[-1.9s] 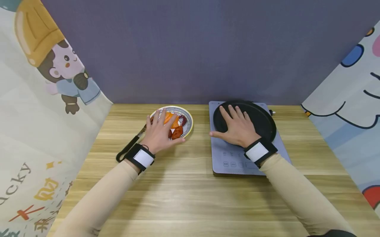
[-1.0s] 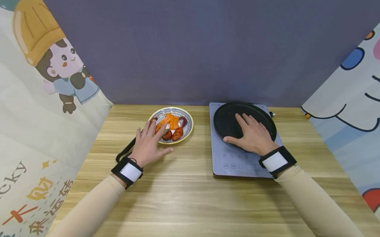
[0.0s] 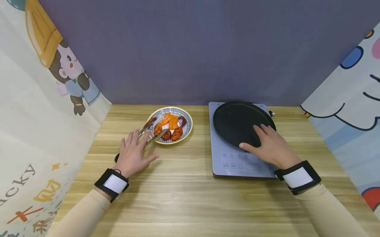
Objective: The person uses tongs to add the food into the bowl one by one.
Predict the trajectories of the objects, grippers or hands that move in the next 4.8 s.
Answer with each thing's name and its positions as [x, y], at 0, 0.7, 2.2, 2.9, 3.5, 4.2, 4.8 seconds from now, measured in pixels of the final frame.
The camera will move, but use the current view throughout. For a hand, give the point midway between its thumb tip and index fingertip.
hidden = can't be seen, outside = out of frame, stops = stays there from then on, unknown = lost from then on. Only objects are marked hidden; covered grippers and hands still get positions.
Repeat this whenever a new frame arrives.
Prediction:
left hand: [154, 144] [147, 144] [137, 148] stops
right hand: [253, 136] [270, 145] [281, 168] stops

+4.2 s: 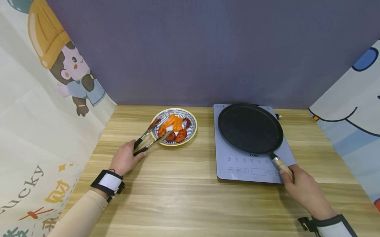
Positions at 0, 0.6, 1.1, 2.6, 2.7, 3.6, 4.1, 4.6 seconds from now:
metal tongs with black grips: [147, 140] [148, 140] [148, 139] [163, 137] [165, 137] [171, 137] [173, 135] [174, 134]
left hand: [140, 148] [142, 149] [142, 147] [158, 147] [160, 147] [169, 145] [171, 144] [172, 141]

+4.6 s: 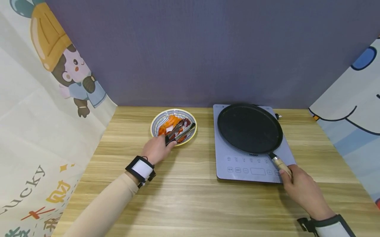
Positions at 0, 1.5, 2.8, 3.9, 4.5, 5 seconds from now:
metal tongs with black grips: [174, 134] [176, 132] [181, 129] [201, 125] [213, 126] [226, 125]
dark red curled food piece: [188, 122] [187, 122] [196, 116] [219, 110] [231, 114] [244, 115]
left hand: [172, 141] [173, 140] [176, 139] [196, 134] [209, 134] [222, 133]

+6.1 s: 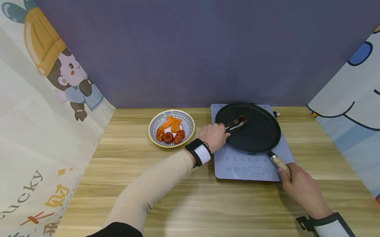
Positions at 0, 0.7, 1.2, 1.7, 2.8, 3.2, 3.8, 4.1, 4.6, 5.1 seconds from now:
metal tongs with black grips: [230, 126] [232, 124] [237, 119] [239, 117] [233, 121] [231, 126] [225, 130] [221, 133] [212, 136] [202, 139]
dark red curled food piece: [243, 119] [244, 117] [249, 113] stops
left hand: [227, 134] [229, 132] [235, 127] [238, 124] [231, 127] [228, 132] [222, 138] [218, 139] [210, 145] [200, 149]

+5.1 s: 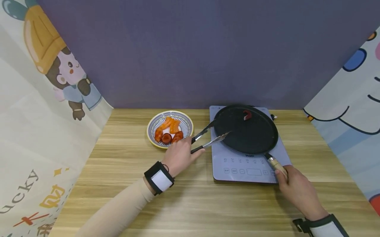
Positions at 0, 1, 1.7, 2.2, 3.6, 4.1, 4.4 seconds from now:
metal tongs with black grips: [201, 140] [182, 144] [168, 143] [164, 141] [163, 139] stops
left hand: [199, 150] [180, 152] [167, 150] [162, 152] [159, 149] [158, 147] [157, 146]

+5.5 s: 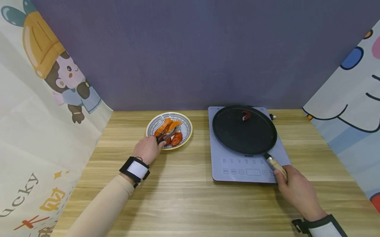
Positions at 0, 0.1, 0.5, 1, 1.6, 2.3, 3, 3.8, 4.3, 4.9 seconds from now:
metal tongs with black grips: [163, 136] [163, 136] [163, 136] [162, 136] [162, 136] [161, 136] [162, 134] [165, 132] [169, 133] [175, 131]
orange food strip: [175, 126] [174, 126] [175, 125] [175, 126] [176, 125] [175, 124] [177, 121] [181, 120] [186, 119] [192, 119]
left hand: [161, 146] [161, 146] [160, 145] [160, 145] [159, 145] [158, 143] [160, 141] [164, 140] [168, 141] [173, 139]

